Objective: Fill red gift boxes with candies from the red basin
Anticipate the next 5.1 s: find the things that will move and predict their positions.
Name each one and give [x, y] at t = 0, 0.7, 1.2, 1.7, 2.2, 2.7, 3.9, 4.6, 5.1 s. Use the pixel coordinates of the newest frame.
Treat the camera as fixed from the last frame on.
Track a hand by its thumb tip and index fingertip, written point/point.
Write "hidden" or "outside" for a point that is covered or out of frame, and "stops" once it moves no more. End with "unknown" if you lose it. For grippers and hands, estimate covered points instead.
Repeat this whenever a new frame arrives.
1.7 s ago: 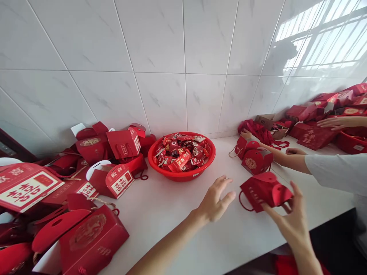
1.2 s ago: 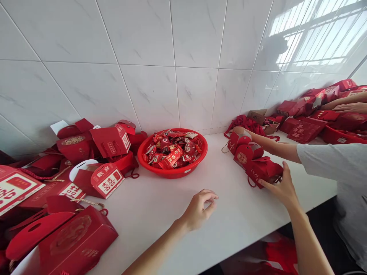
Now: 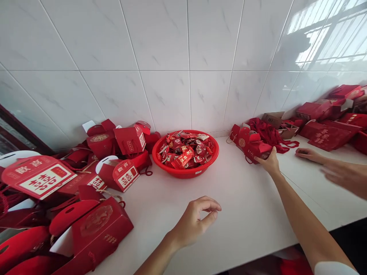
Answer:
red gift box with cord handles: [258, 150] [246, 153] [246, 153] [246, 153] [246, 153] [246, 153] hidden hidden hidden
red gift box with gold emblem and white lining: [100, 231] [100, 231] [103, 230] [150, 204] [151, 203] [172, 203] [172, 202] [174, 208] [183, 200]
left hand: [217, 214]/[222, 216] [127, 232]/[136, 219] [97, 259]/[100, 233] [142, 240]/[148, 213] [139, 221]/[152, 217] [172, 220]/[178, 227] [165, 219]/[167, 185] [161, 204]/[162, 182] [169, 188]/[171, 178]
right hand: [250, 155]/[271, 146] [241, 140]/[255, 127] [183, 191]/[176, 179] [166, 224]/[157, 185] [166, 207]/[166, 176] [177, 203]/[171, 198] [185, 217]/[179, 182] [185, 228]/[190, 184] [198, 207]/[199, 175]

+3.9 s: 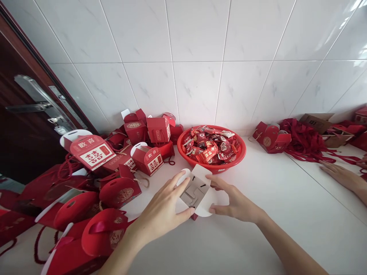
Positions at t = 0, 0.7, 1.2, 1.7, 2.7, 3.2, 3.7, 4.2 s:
red gift box with gold emblem and white lining: [196, 192] [196, 198] [206, 193] stops
left hand: [189, 207]/[192, 175] [188, 193]/[186, 172] [195, 179]/[196, 170] [211, 157]/[216, 158] [218, 162]/[220, 155] [214, 153]/[216, 153] [211, 152]/[216, 153] [217, 163]/[217, 154]
right hand: [209, 210]/[204, 175] [209, 220]/[214, 179] [224, 203]/[225, 172] [218, 155]/[221, 141] [225, 139]/[227, 141] stops

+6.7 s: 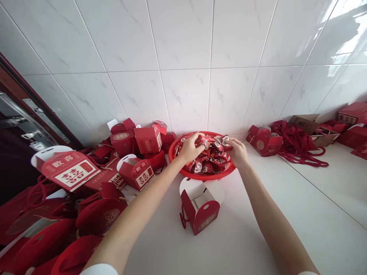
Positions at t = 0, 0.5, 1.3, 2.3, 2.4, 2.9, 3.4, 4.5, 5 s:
left hand: [201, 146]/[205, 136] [198, 140]/[202, 136] [214, 160]/[220, 158] [212, 172]/[215, 173] [211, 173]/[213, 176] [211, 173]/[209, 178] [208, 149]/[205, 156] [204, 149]/[204, 141] [202, 160]/[206, 162]
right hand: [224, 141]/[227, 142] [221, 141]/[225, 142] [223, 140]/[224, 141] [223, 140]/[225, 142] [223, 140]/[225, 142] [223, 140]/[224, 141] [223, 140]/[224, 141] [215, 146]/[219, 142] [217, 142]/[221, 141]

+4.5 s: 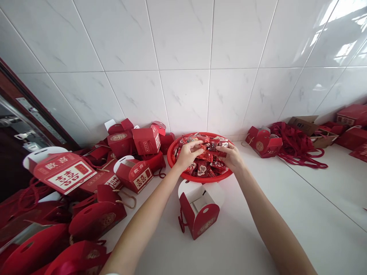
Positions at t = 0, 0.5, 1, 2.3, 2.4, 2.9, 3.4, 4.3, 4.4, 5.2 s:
small red wrapped candy: hidden hidden hidden [203, 196] [201, 198] [194, 214] [194, 214] hidden hidden hidden
left hand: [203, 150]/[204, 142] [201, 162]/[206, 163] [205, 175]/[208, 165] [205, 187]/[209, 175] [200, 184]/[202, 181] [183, 199]/[188, 191] [188, 204]/[196, 190] [208, 159]/[205, 148] [207, 157]/[203, 147] [194, 146]/[202, 151]
right hand: [215, 148]/[219, 144] [217, 144]/[221, 142] [218, 147]/[221, 143] [216, 152]/[214, 144] [214, 154]/[211, 145] [200, 177]/[195, 177] [221, 148]/[222, 151] [209, 146]/[209, 147] [208, 146]/[207, 147] [206, 151]/[212, 153]

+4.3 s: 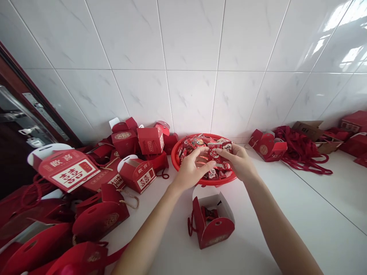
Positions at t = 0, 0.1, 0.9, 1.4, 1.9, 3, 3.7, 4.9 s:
red candy packet with white round emblem: [213, 153] [211, 154] [207, 155] [207, 156] [211, 158] [203, 156] [211, 161] [213, 163]
left hand: [215, 161]/[211, 150] [214, 159]/[209, 149] [203, 148]/[210, 153] [205, 149]/[210, 155] [205, 149]/[213, 153] [206, 157]/[206, 151] [213, 164]/[213, 154] [213, 161]/[215, 161]
right hand: [217, 149]/[216, 149] [216, 149]/[214, 149] [215, 153]/[219, 155] [215, 155]/[217, 150] [220, 150]/[220, 151] [210, 172]/[210, 167] [216, 162]/[218, 158] [215, 168]/[215, 157]

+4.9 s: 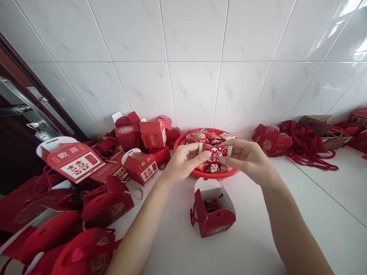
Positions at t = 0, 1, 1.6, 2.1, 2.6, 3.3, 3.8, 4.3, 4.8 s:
red gift box with gold emblem and white lining: [214, 210] [214, 210] [214, 210] [216, 217] [216, 222] [215, 220] [213, 221] [217, 221] [219, 222]
red candy packet with white round emblem: [215, 154] [217, 151] [214, 213] [214, 213] [214, 213] hidden hidden hidden hidden
left hand: [215, 154]/[217, 154] [211, 147]/[204, 163] [205, 194]/[205, 189] [204, 212]/[198, 200] [207, 209]/[197, 200] [204, 210]/[207, 194] [216, 213]/[208, 206] [216, 219]/[213, 202] [217, 219]/[215, 202]
right hand: [218, 161]/[218, 150] [223, 149]/[219, 152] [216, 185]/[208, 186] [221, 193]/[223, 193] [232, 239]/[220, 196] [226, 234]/[214, 208] [221, 207]/[218, 192] [230, 196]/[232, 202] [227, 205]/[222, 207]

